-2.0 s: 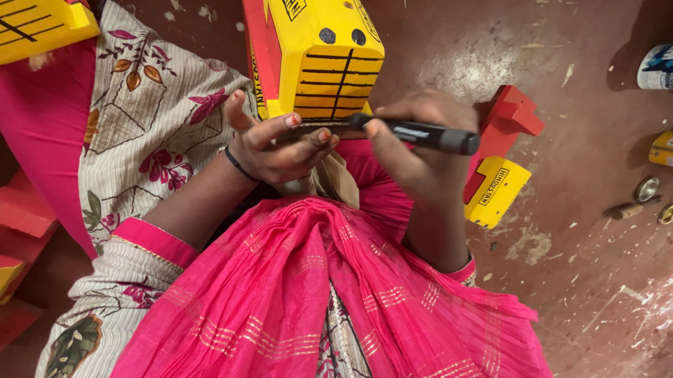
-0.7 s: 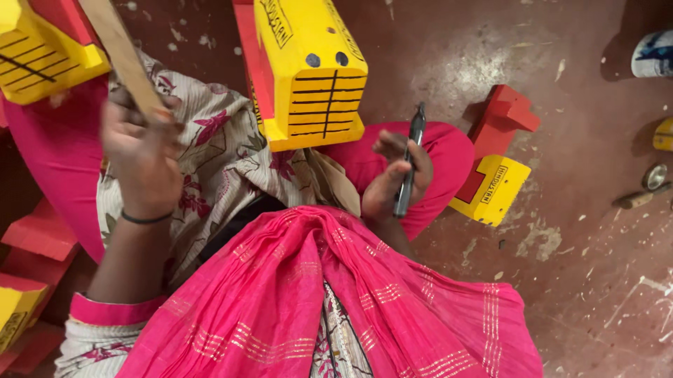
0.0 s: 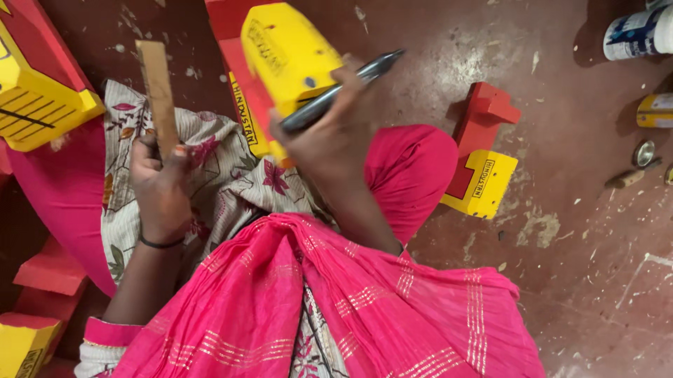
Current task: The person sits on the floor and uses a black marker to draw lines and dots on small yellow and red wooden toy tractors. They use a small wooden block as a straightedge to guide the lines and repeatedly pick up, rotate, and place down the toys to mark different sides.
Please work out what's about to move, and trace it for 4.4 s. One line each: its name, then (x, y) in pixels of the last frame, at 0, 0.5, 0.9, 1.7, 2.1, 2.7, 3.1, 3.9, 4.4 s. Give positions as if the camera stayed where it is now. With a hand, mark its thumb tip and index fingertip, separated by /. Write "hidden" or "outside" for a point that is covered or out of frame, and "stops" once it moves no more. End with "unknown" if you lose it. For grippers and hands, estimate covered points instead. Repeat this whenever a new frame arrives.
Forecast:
black marker: (342, 91) (509, 82) (446, 138) (464, 147) (280, 162) (343, 119) (329, 119) (389, 212) (388, 210)
flat wooden straightedge: (159, 100) (51, 112) (37, 143) (143, 131) (242, 191) (319, 98) (303, 98) (412, 201) (408, 196)
yellow and red toy tractor with grille lines: (279, 68) (428, 46) (411, 64) (413, 56) stops
yellow and red toy tractor with grille lines: (40, 73) (40, 73) (40, 73) (40, 73) (40, 73) outside outside (507, 31) (488, 68)
left hand: (180, 146)/(167, 136) (101, 171)/(86, 165) (75, 193)/(90, 194) (151, 176)/(146, 169) (248, 202)/(245, 183) (108, 77)/outside outside (481, 56)/outside (365, 98)/(366, 38)
right hand: (280, 111)/(342, 69) (466, 80)/(525, 63) (427, 115)/(471, 98) (459, 131)/(462, 128) (272, 183)/(270, 163) (315, 116)/(336, 107) (306, 114)/(324, 104) (381, 186)/(412, 190) (377, 189)/(403, 190)

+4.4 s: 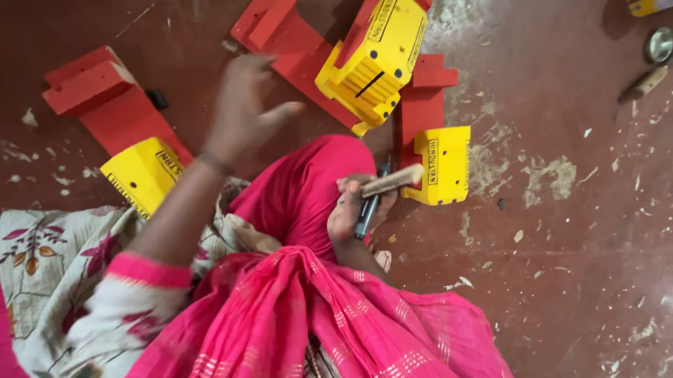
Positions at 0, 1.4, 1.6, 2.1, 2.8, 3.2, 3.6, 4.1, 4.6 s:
black marker: (371, 203) (284, 137) (284, 138) (269, 132) (263, 127) (304, 112) (326, 92) (347, 96) (354, 92)
flat wooden straightedge: (387, 182) (264, 111) (263, 112) (247, 106) (242, 95) (307, 86) (329, 69) (348, 69) (356, 64)
yellow and red toy tractor lettered HINUSATAN: hidden outside outside outside outside (156, 95) (171, 68) (199, 79) (210, 74)
left hand: (302, 105)/(276, 50) (19, 35)/outside (2, 35)/outside (86, 81)/(39, 80) outside (211, 91)/(193, 97) (282, 112)/(256, 77) (2, 262)/outside (101, 260)/(58, 239)
right hand: (352, 186)/(381, 177) (257, 138)/(269, 124) (257, 139)/(269, 125) (241, 131)/(251, 114) (233, 118)/(246, 108) (299, 104)/(311, 77) (296, 70)/(324, 66) (314, 90)/(335, 80) (325, 87)/(350, 79)

